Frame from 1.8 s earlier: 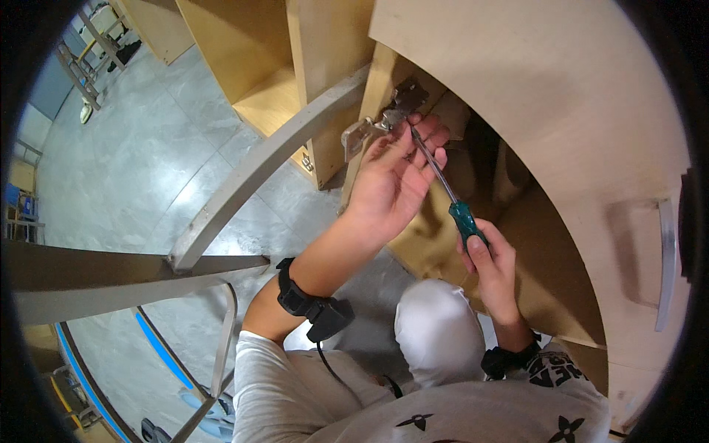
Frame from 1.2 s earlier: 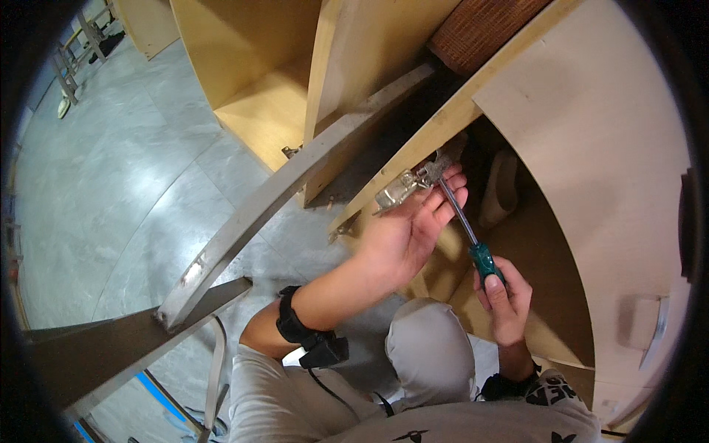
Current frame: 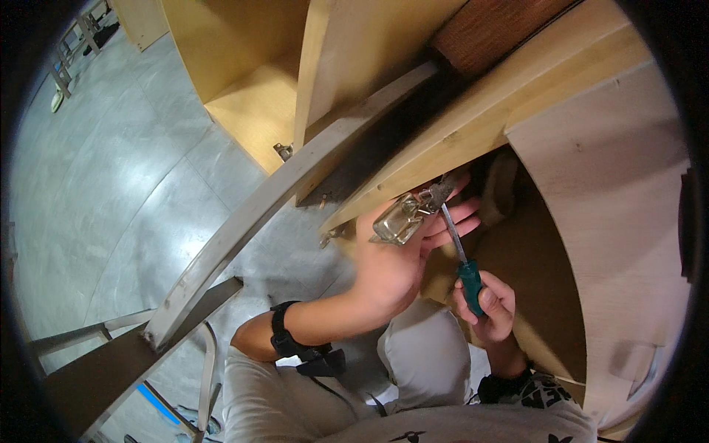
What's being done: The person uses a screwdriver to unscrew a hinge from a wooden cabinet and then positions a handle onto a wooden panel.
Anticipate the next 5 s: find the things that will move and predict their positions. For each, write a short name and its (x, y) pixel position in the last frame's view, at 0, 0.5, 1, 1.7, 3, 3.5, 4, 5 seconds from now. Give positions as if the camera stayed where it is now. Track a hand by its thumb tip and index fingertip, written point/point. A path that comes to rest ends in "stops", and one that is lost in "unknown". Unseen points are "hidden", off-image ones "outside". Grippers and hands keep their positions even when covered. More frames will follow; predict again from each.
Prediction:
green-handled screwdriver: (465, 264) (488, 252) (490, 242) (483, 240) (476, 232) (471, 233) (464, 227) (472, 233)
left hand: (432, 203)/(434, 190) (421, 194)/(451, 178) (430, 187)/(448, 171) (440, 190)/(450, 186) (405, 211)/(407, 180) (403, 222)/(401, 183) (414, 215)/(400, 180) (403, 210)/(400, 187)
right hand: (492, 291)/(461, 283) (495, 288)/(512, 261) (525, 284)/(521, 259) (495, 286)/(504, 256) (500, 269)/(498, 244) (492, 266)/(501, 242) (481, 267)/(482, 241) (493, 274)/(491, 241)

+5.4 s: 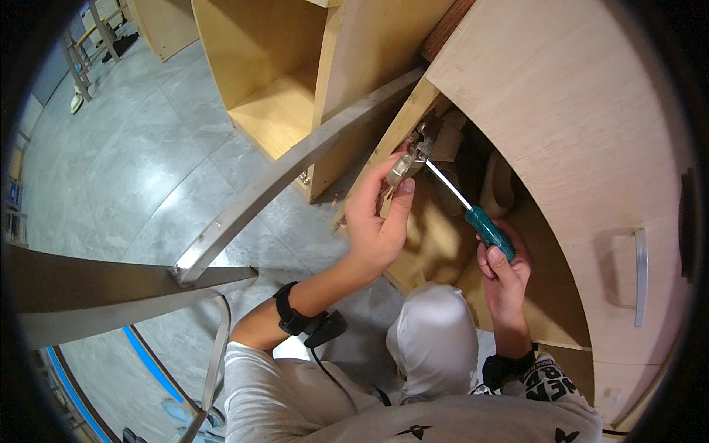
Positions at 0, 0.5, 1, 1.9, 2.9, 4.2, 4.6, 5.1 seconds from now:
green-handled screwdriver: (471, 210) (474, 208) (464, 201) (458, 196) (461, 201) (443, 201) (442, 214) (433, 214)
left hand: (409, 185)/(403, 158) (403, 182)/(398, 157) (390, 166)/(390, 146) (396, 140)/(368, 142) (401, 138)/(370, 107) (372, 123)/(345, 103) (359, 129)/(332, 109) (360, 131)/(341, 113)
right hand: (496, 248)/(492, 220) (497, 248)/(495, 222) (491, 239)/(488, 222) (481, 238)/(483, 217) (481, 240)/(478, 230) (447, 220)/(454, 202) (441, 230)/(449, 209) (432, 225)/(435, 209)

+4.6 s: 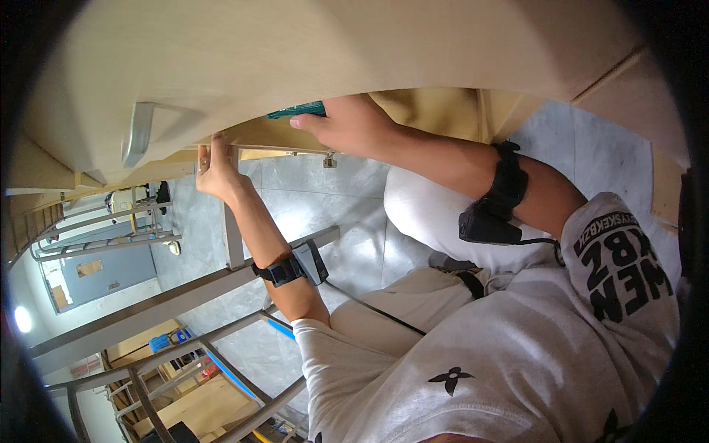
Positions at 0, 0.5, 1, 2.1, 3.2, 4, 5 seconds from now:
green-handled screwdriver: (286, 112) (294, 113) (273, 122) (261, 121) (263, 123) (271, 102) (309, 105)
left hand: (220, 132)/(210, 136) (219, 133)/(211, 134) (219, 134)/(212, 134) (221, 133)/(213, 133) (221, 138)/(212, 135) (224, 129)/(213, 132) (242, 147)/(229, 153)
right hand: (300, 120)/(294, 97) (298, 123)/(299, 105) (290, 127)/(289, 103) (278, 119)/(281, 107) (286, 126)/(288, 110) (295, 97)/(297, 81) (328, 105)/(346, 111)

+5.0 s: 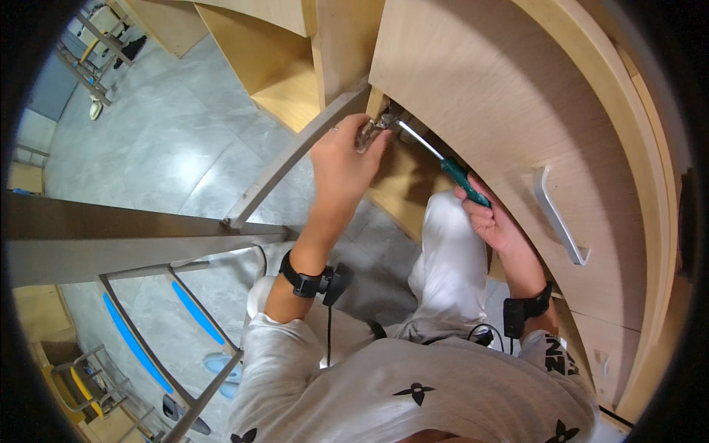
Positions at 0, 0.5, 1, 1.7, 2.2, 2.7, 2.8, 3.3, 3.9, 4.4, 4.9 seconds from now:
left hand: (385, 132)/(367, 119) (396, 134)/(384, 124) (395, 133)/(381, 123) (391, 129)/(379, 117) (388, 128)/(377, 117) (390, 127)/(377, 120) (388, 127)/(375, 121) (388, 128)/(375, 121) (390, 128)/(378, 120) (392, 131)/(375, 124) (383, 128)/(365, 115)
right hand: (466, 184)/(461, 192) (475, 182)/(460, 182) (469, 183)/(454, 185) (457, 194)/(457, 160) (471, 179)/(457, 167) (479, 179)/(465, 187) (468, 190)/(468, 169) (469, 192)/(471, 173) (460, 191)/(463, 161) (455, 190)/(459, 160) (444, 183)/(448, 157)

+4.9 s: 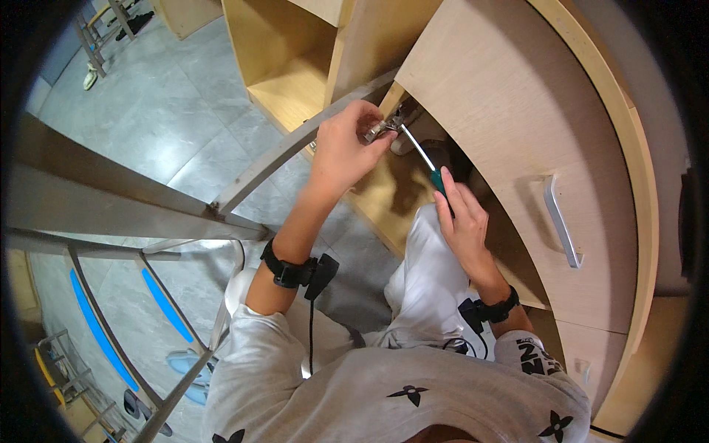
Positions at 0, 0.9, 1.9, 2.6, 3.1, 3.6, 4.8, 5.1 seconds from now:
green-handled screwdriver: (434, 172) (432, 176) (457, 168) (462, 174) (465, 179) (463, 173) (459, 160) (452, 166)
left hand: (391, 130)/(375, 114) (397, 134)/(388, 95) (392, 128)/(387, 99) (444, 177)/(432, 175) (433, 143)/(440, 130) (435, 138)/(442, 134) (449, 139)/(461, 138) (444, 140)/(452, 141)
right hand: (441, 193)/(449, 168) (453, 188)/(429, 177) (463, 191)/(465, 166) (532, 175)/(510, 168) (472, 200)/(471, 176) (471, 196)/(469, 176) (470, 190)/(476, 165) (465, 203)/(477, 177)

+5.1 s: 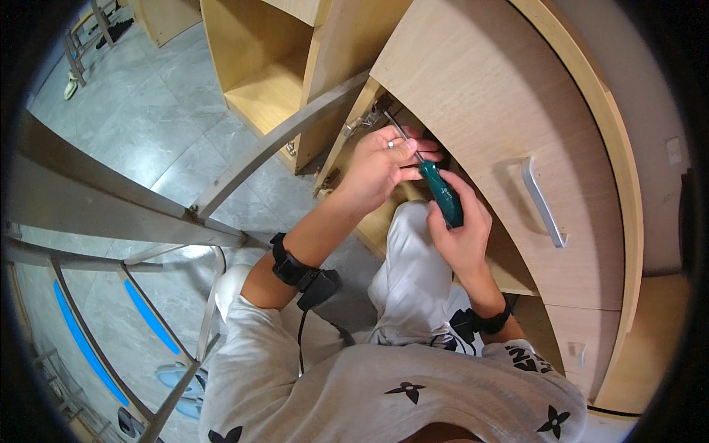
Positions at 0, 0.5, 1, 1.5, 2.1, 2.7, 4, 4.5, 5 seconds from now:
left hand: (415, 141)/(423, 142) (433, 159)/(430, 150) (443, 168)/(442, 152) (441, 168)/(440, 156) (437, 171)/(436, 156) (433, 156)/(434, 147) (373, 127)/(378, 117) (364, 124)/(372, 118) (371, 120)/(376, 117)
right hand: (439, 201)/(449, 175) (471, 194)/(456, 200) (474, 189)/(452, 193) (475, 191)/(453, 190) (453, 194)/(446, 188) (444, 186)/(438, 188) (440, 183)/(438, 201) (428, 178)/(425, 188) (428, 187)/(430, 169)

